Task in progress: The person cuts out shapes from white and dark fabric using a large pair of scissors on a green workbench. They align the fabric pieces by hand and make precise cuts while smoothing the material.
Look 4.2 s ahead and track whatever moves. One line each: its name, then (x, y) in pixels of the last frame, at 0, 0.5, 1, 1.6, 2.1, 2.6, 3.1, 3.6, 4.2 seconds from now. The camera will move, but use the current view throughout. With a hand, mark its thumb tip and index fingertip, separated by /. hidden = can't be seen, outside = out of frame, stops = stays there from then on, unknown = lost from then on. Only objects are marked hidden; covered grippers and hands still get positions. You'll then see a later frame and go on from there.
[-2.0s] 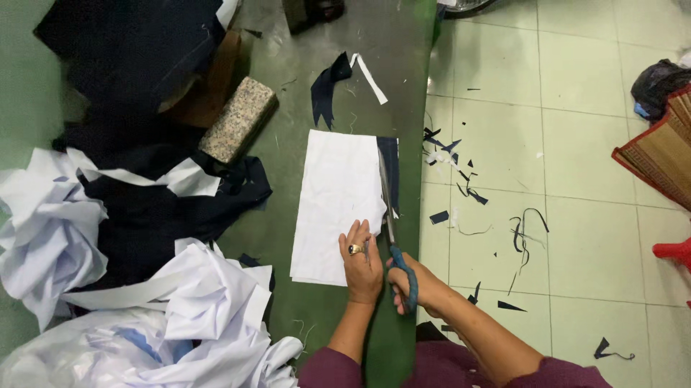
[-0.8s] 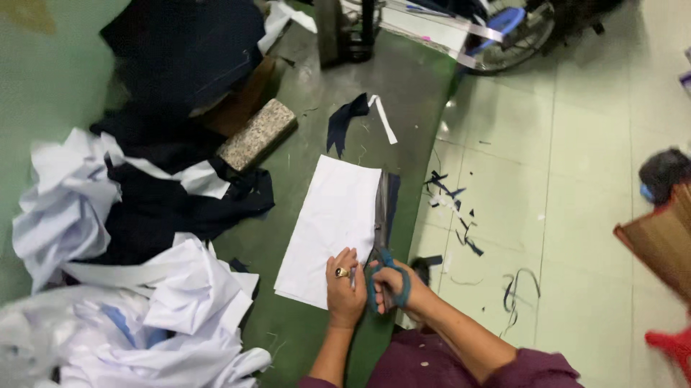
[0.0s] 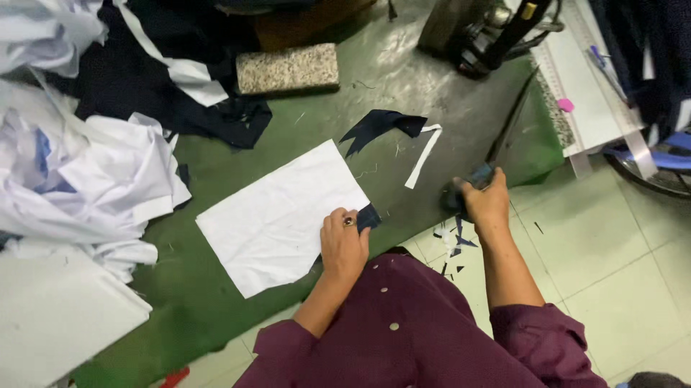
large blue-handled scissors: (491, 160) (455, 168) stops
tapered dark fabric strip: (366, 220) (361, 223) (327, 236) (279, 226) (277, 240) stops
pointed dark fabric piece: (381, 124) (381, 124) (381, 124) (365, 133) (362, 189) (302, 219) stops
dark chalk-marked fabric panel: (49, 100) (49, 100) (49, 100) (49, 100) (49, 100) (49, 100) (49, 100) (49, 100) outside
left hand: (367, 229)/(356, 216) (365, 230)/(359, 230) (340, 239)/(334, 224) (293, 240)/(281, 227) (252, 263)/(237, 265) (241, 265)/(217, 272) (240, 256)/(234, 258) (225, 289)/(215, 277) (208, 284)/(196, 280)
right hand: (458, 180)/(493, 170) (448, 173)/(456, 167) (365, 226)/(373, 226) (377, 158)/(382, 135) (338, 182)/(346, 171) (324, 183)/(338, 168) (337, 200)/(344, 190) (303, 79)/(302, 66) outside

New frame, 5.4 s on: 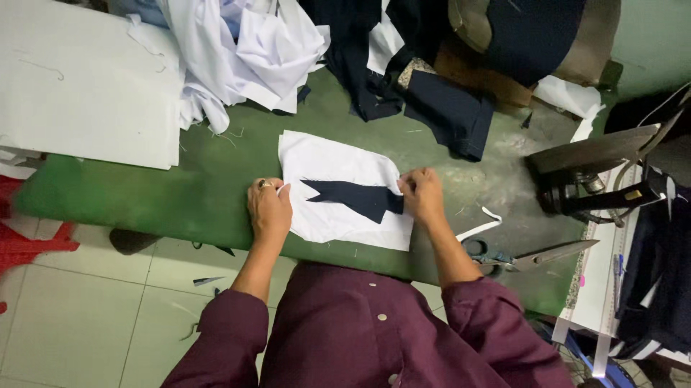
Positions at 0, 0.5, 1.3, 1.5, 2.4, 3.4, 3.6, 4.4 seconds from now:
folded white fabric piece: (343, 178) (361, 178) (352, 184) (352, 185) stops
tapered dark fabric strip: (394, 203) (414, 197) (408, 202) (409, 205) (408, 204) hidden hidden hidden
pointed dark fabric piece: (356, 198) (376, 197) (366, 201) (367, 203) (374, 205) hidden hidden hidden
dark chalk-marked fabric panel: (448, 111) (448, 111) (448, 111) (448, 111) (503, 96) (361, 197) (362, 191) (352, 198)
left hand: (286, 188)/(281, 189) (299, 200)/(284, 181) (284, 207)/(271, 195) (283, 207)/(271, 194) (345, 190)/(344, 192) (304, 186)/(294, 168) (299, 178)/(290, 156) (330, 193)/(317, 158)
right hand: (401, 180)/(407, 179) (417, 188)/(436, 171) (407, 214)/(414, 209) (422, 206)/(426, 205) (525, 101)/(534, 102) (412, 201)/(417, 203) (417, 199)/(423, 204) (368, 201)/(383, 170)

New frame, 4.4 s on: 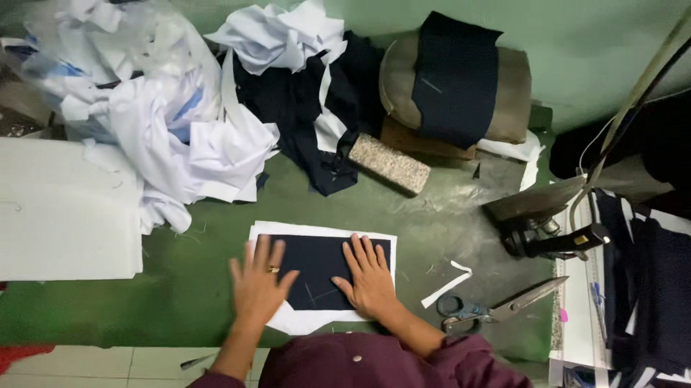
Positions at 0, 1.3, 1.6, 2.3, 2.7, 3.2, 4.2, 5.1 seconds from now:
large blue-handled scissors: (491, 313) (491, 313) (491, 313) (491, 313) (491, 313) (496, 319) (378, 338) (406, 325)
dark chalk-marked fabric panel: (322, 272) (282, 297) (282, 297) hidden hidden hidden hidden hidden
dark chalk-marked fabric panel: (456, 81) (416, 271) (345, 266) (332, 263) (328, 265) (327, 273) stops
left hand: (297, 273)/(280, 240) (378, 279)/(395, 266) (294, 275)/(296, 265) (273, 254)/(261, 250) (276, 257)/(258, 246) (361, 237)/(354, 239) (357, 229)/(353, 232) (335, 206)/(340, 183)
right hand: (336, 275)/(347, 242) (439, 316)/(445, 223) (393, 298)/(400, 291) (387, 269)/(393, 276) (387, 275)/(398, 277) (455, 313)/(490, 310) (389, 378)/(367, 366) (402, 358)/(389, 342)

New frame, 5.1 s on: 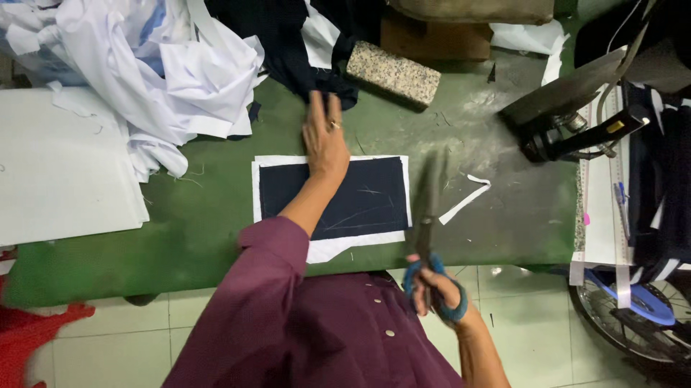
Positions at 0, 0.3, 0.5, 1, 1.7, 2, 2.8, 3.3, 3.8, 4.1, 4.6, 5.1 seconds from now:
large blue-handled scissors: (425, 237) (490, 216) (505, 193) (501, 184) (498, 177) stops
folded white fabric piece: (330, 207) (330, 207) (330, 207) (330, 207) (332, 206) (362, 198) (442, 199) hidden hidden hidden hidden hidden
dark chalk-marked fabric panel: (337, 199) (337, 199) (337, 199) (337, 199) (338, 197) (395, 199) (445, 177) hidden hidden hidden hidden hidden
tapered white fabric offcut: hidden hidden hidden hidden hidden (383, 245) (383, 245) (390, 231) (358, 240) (309, 208) (282, 196) (182, 166)
left hand: (337, 131)/(338, 103) (358, 143)/(341, 118) (336, 146)/(328, 122) (258, 220)/(230, 222) (284, 206)/(270, 200) (380, 209)/(371, 194) (429, 252)/(427, 245) (389, 209)/(367, 177) (419, 258)/(416, 224) (305, 194)/(279, 173) (306, 237)/(306, 207) (235, 200)/(230, 190)
right hand: (424, 271)/(408, 259) (470, 245)/(490, 242) (505, 239)/(516, 214) (500, 228)/(517, 200) (378, 197)/(387, 194) (402, 179)/(393, 187) (415, 206)/(411, 204) (623, 154)/(627, 155) (492, 210)/(492, 210) (389, 238)/(400, 206) (320, 184)/(329, 155) (321, 179)/(332, 151)

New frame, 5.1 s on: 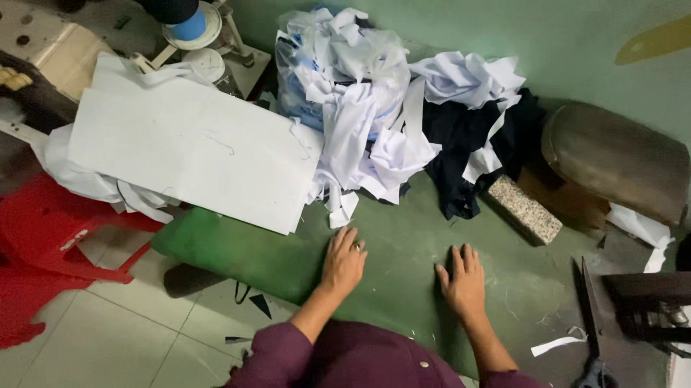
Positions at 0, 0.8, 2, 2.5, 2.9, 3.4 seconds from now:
large crumpled dark cloth: (459, 151) (458, 147) (456, 202) (448, 259) (451, 264) (455, 184)
crumpled white cloth with trailing strip: (468, 79) (468, 79) (488, 100) (537, 123) (634, 151) (634, 151)
left hand: (366, 253)/(362, 243) (362, 289)/(361, 271) (364, 293)/(360, 272) (398, 256)/(393, 246) (476, 236)/(449, 217) (453, 197)/(445, 175)
right hand: (437, 268)/(454, 249) (457, 173)/(467, 163) (464, 270)/(462, 262) (477, 334)/(473, 325) (442, 332)/(453, 306) (540, 286)/(538, 273)

